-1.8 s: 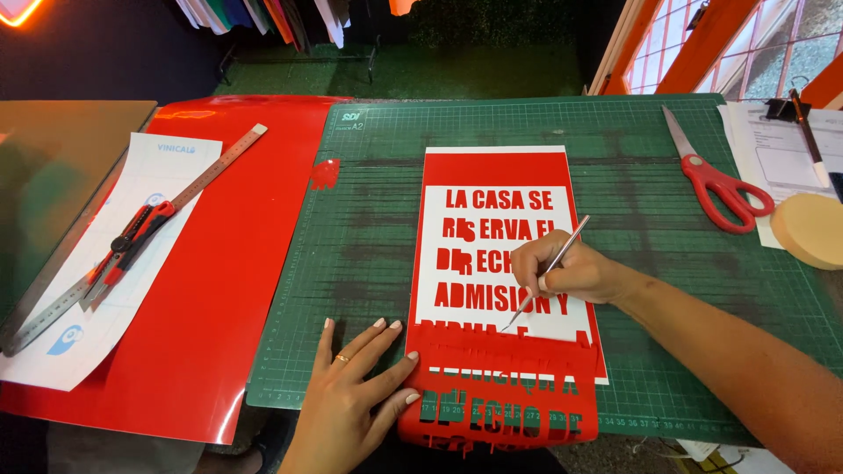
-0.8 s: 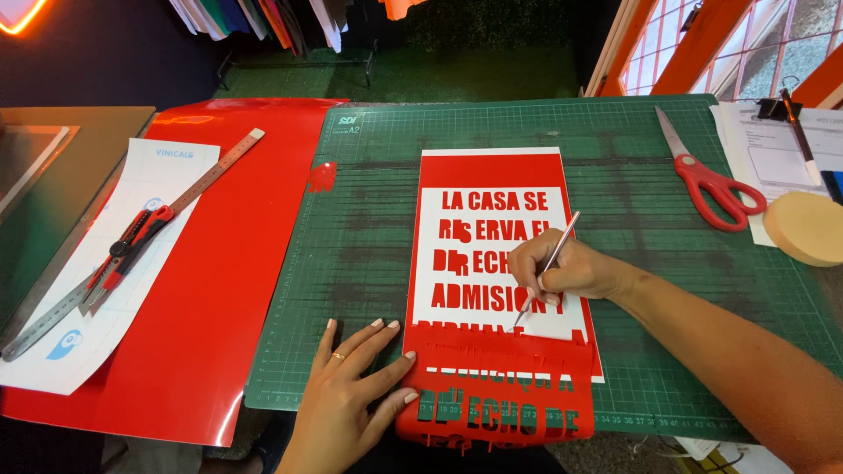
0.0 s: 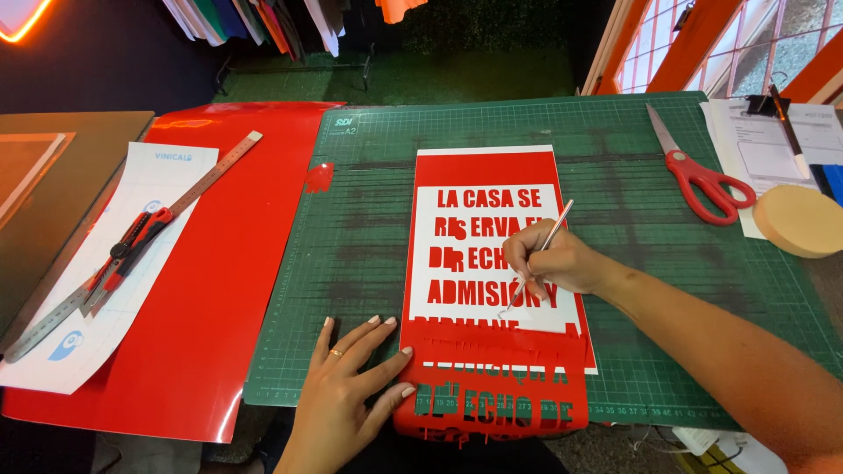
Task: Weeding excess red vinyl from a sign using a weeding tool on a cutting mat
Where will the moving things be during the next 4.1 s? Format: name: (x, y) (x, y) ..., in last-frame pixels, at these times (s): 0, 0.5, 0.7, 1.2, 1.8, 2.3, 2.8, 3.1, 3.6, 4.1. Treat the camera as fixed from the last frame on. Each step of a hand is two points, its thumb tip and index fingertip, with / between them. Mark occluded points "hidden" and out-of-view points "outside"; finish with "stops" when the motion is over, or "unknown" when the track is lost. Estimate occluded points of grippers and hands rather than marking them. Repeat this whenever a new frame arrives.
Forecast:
metal weeding tool: (540, 255) (553, 238) (577, 280) (592, 283) (586, 281) (586, 278) (584, 280) (587, 271) (595, 280) (597, 272)
excess red vinyl with letter cutouts: (491, 382) (491, 381) (492, 381) (493, 377) (493, 374) (493, 376) (492, 376) (494, 364) (492, 376) (493, 375)
left hand: (411, 388)/(411, 354) (412, 388)/(412, 356) (411, 388)/(412, 355) (410, 387)/(410, 355) (404, 390)/(408, 354) (395, 381)/(408, 352) (399, 374)/(392, 365) (525, 427)/(520, 399) (580, 418)/(589, 408) (582, 416)/(596, 404)
right hand: (530, 275)/(527, 281) (526, 253)/(505, 260) (546, 303)/(538, 300) (563, 309)/(550, 316) (561, 304)/(546, 312) (560, 303)/(546, 312) (561, 304)/(545, 311) (560, 295)/(550, 300) (570, 308)/(558, 315) (566, 298)/(561, 301)

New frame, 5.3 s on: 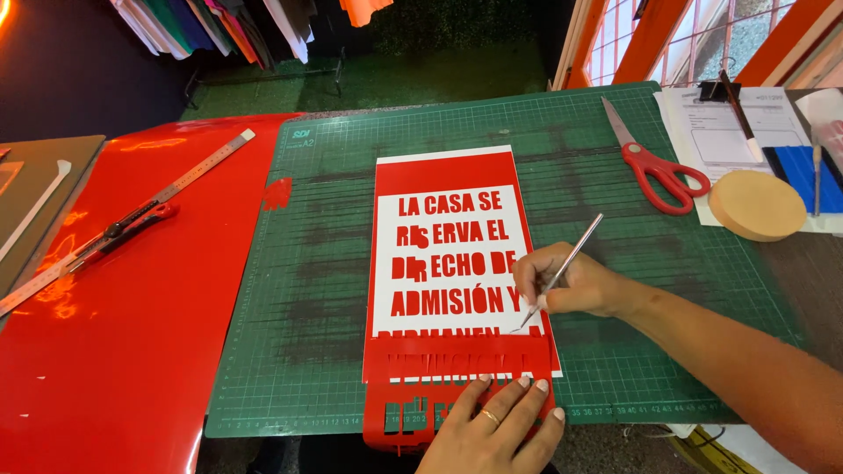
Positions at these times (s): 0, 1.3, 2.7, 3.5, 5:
metal weeding tool: (560, 274) (564, 274) (533, 283) (529, 275) (523, 272)
left hand: (551, 430)/(559, 415) (543, 425)/(553, 410) (544, 428)/(552, 414) (525, 445)/(539, 439) outside/(543, 457)
right hand: (538, 306)/(532, 306) (548, 303)/(546, 304) (502, 331)/(501, 291) (502, 333)/(496, 279) (498, 327)/(491, 275)

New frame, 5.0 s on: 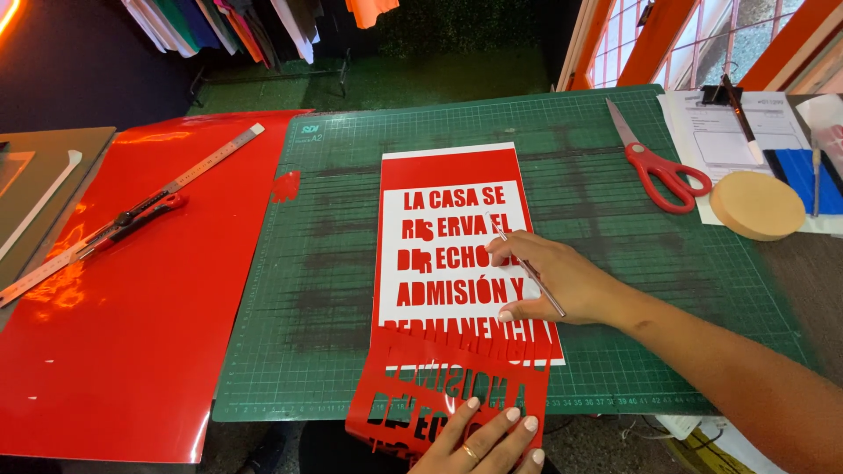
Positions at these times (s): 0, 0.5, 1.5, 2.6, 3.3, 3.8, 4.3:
excess red vinyl with letter cutouts: (450, 392) (437, 387) (413, 384) (395, 380) (383, 382) (367, 383) (356, 385)
left hand: (532, 464)/(543, 446) (507, 449)/(517, 446) (479, 438)/(487, 441) (452, 445)/(466, 446) (415, 454)/(430, 435) (380, 459)/(393, 460) (338, 455)/(348, 454)
right hand: (501, 320)/(494, 268) (501, 320)/(496, 268) (532, 330)/(507, 291) stops

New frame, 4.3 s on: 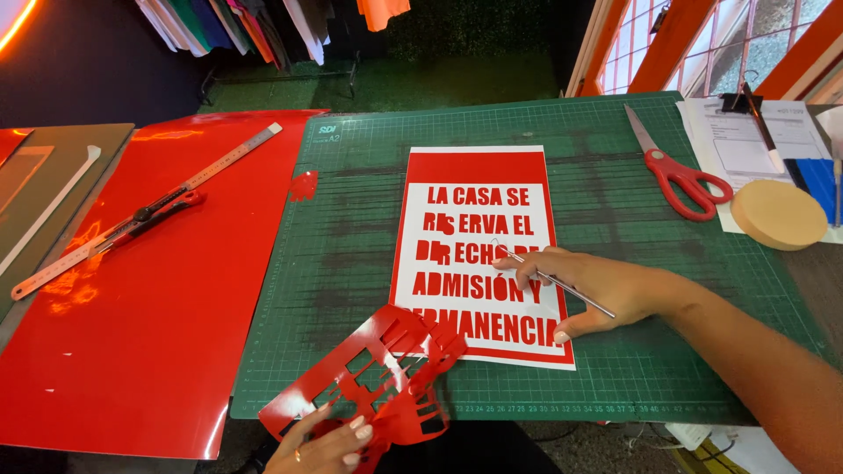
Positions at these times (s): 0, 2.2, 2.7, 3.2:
metal weeding tool: (553, 280) (550, 283) (553, 280) (577, 255)
excess red vinyl with letter cutouts: (369, 386) hidden hidden (305, 440)
right hand: (554, 335)/(522, 293) (546, 339)/(524, 304) (549, 341)/(535, 302) (556, 300)/(543, 270)

